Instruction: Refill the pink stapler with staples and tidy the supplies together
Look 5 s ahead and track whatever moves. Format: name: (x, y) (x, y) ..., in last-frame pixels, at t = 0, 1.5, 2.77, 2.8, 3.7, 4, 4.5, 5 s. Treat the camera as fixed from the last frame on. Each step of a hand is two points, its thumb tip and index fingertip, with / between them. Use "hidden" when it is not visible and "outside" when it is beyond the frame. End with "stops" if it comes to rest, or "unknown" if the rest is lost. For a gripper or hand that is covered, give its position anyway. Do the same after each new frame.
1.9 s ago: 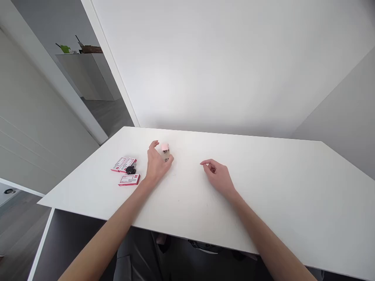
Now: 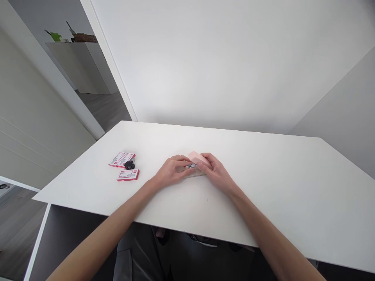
red and white staple box: (128, 175) (128, 175) (128, 176) (128, 177) (163, 181) (175, 177) (175, 180) (178, 175)
left hand: (195, 169)/(199, 166) (189, 164)/(188, 159) (135, 173)/(130, 168) (133, 174)/(129, 170) (164, 186)/(164, 167) (177, 182)/(173, 163) (178, 184)/(174, 165) (177, 182)/(176, 169)
right hand: (199, 163)/(196, 160) (222, 151)/(223, 148) (217, 162)/(213, 163) (217, 163)/(213, 165) (194, 180)/(187, 182) (193, 178)/(187, 177) (189, 179)/(179, 177) (189, 174)/(185, 175)

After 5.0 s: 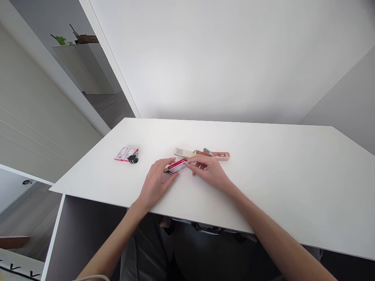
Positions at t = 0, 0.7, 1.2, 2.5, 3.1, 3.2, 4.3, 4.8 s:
red and white staple box: (177, 166) (183, 159) (181, 163) (132, 168) stops
small silver strip of staples: hidden (175, 166) hidden (177, 169) (178, 167) (178, 167) (208, 144) (203, 148)
left hand: (177, 173)/(176, 161) (175, 171)/(173, 161) (172, 169)/(173, 170) (130, 169)/(124, 166) (176, 169)/(178, 168) (176, 167)/(178, 166) (186, 165)/(186, 154) unknown
right hand: (187, 165)/(184, 166) (193, 156)/(191, 156) (192, 160)/(189, 155) (187, 171)/(185, 171) (188, 168)/(186, 169) (188, 167)/(186, 167) (208, 145)/(205, 144) (206, 150)/(200, 149)

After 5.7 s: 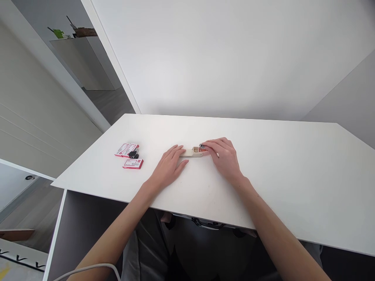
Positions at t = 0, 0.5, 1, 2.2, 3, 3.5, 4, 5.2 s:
pink stapler: (199, 151) (200, 151) (203, 149) (202, 146) (218, 156) (221, 159) stops
red and white staple box: (133, 163) (133, 163) (133, 163) (133, 163) (175, 169) (208, 164) stops
red and white staple box: (132, 149) (132, 149) (132, 149) (132, 149) (132, 149) (132, 149) (132, 149) (119, 151)
left hand: (187, 161)/(187, 152) (185, 161)/(186, 151) (186, 165)/(187, 148) (176, 160)/(176, 146) (179, 178)/(169, 160) (208, 176)/(203, 150) (126, 149)/(122, 145) (127, 150)/(115, 142)
right hand: (208, 146)/(202, 146) (218, 140)/(213, 138) (219, 134)/(218, 134) (204, 150)/(202, 138) (218, 168)/(225, 151) (224, 174)/(228, 158) (223, 178)/(224, 160) (223, 180)/(223, 161)

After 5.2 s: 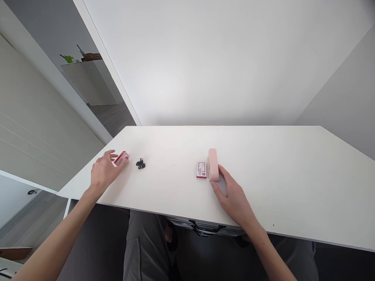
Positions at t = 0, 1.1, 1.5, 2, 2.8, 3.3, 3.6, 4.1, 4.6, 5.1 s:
red and white staple box: (122, 159) (127, 163) (126, 156) (194, 165) (204, 171) stops
red and white staple box with barcode: (120, 157) (124, 158) (122, 151) (190, 158) (185, 163) (200, 168) (200, 164) stops
left hand: (130, 159)/(119, 152) (133, 164)/(124, 153) (133, 158)/(119, 147) (199, 170)/(190, 152) (191, 172)/(188, 151) (203, 182)/(206, 157) (203, 175)/(203, 151) (206, 175)/(206, 152) (207, 179)/(206, 150) (142, 166)/(140, 155)

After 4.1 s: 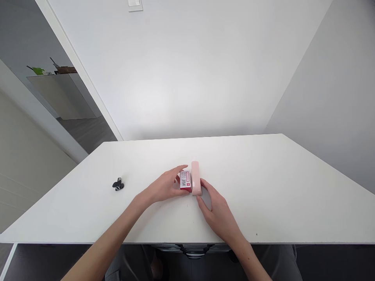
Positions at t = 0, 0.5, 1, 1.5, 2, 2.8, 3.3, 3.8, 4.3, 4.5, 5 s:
pink stapler: (196, 178) (196, 178) (196, 178) (196, 178) (196, 178) (196, 178) (196, 178) (196, 178) (216, 172) (228, 168) (251, 164)
red and white staple box: (185, 194) (185, 194) (185, 194) (185, 194) (185, 194) (185, 194) (185, 194) (185, 194) (208, 188) (221, 185) (245, 179)
red and white staple box: (186, 189) (186, 191) (186, 191) (186, 191) (186, 191) (186, 191) (186, 191) (186, 191) (209, 185) (222, 182) (245, 176)
red and white staple box with barcode: (185, 180) (186, 180) (186, 180) (186, 180) (186, 180) (186, 180) (186, 180) (186, 180) (208, 176) (221, 172) (245, 168)
black binder clips: (118, 184) (118, 184) (118, 185) (156, 174) (185, 168) (185, 169) (185, 169) (185, 169) (202, 166) (212, 164) (233, 160)
left hand: (190, 192)/(189, 167) (192, 197)/(189, 165) (120, 190)/(118, 177) (143, 188)/(150, 166) (171, 182)/(178, 160) (146, 173)/(149, 164) (134, 173)/(139, 163) stops
right hand: (200, 196)/(198, 179) (200, 196)/(198, 179) (200, 198)/(198, 180) (200, 197)/(198, 180) (200, 194)/(196, 179) (202, 199)/(197, 184) (154, 182)/(161, 169) (163, 175)/(176, 163) (180, 171)/(190, 160) (192, 170)/(199, 158) (214, 164)/(219, 154)

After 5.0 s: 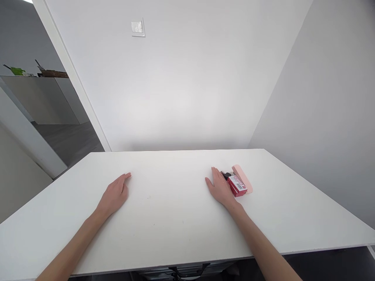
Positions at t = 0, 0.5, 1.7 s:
pink stapler: (243, 179) (246, 179) (251, 181)
red and white staple box with barcode: (237, 183) (240, 183) (245, 185)
black binder clips: (227, 175) (231, 174) (236, 177)
left hand: (126, 186)/(130, 176) (125, 187)/(129, 176) (148, 182)/(144, 174)
right hand: (209, 178)/(213, 169) (213, 176)/(218, 167) (197, 177)/(200, 168)

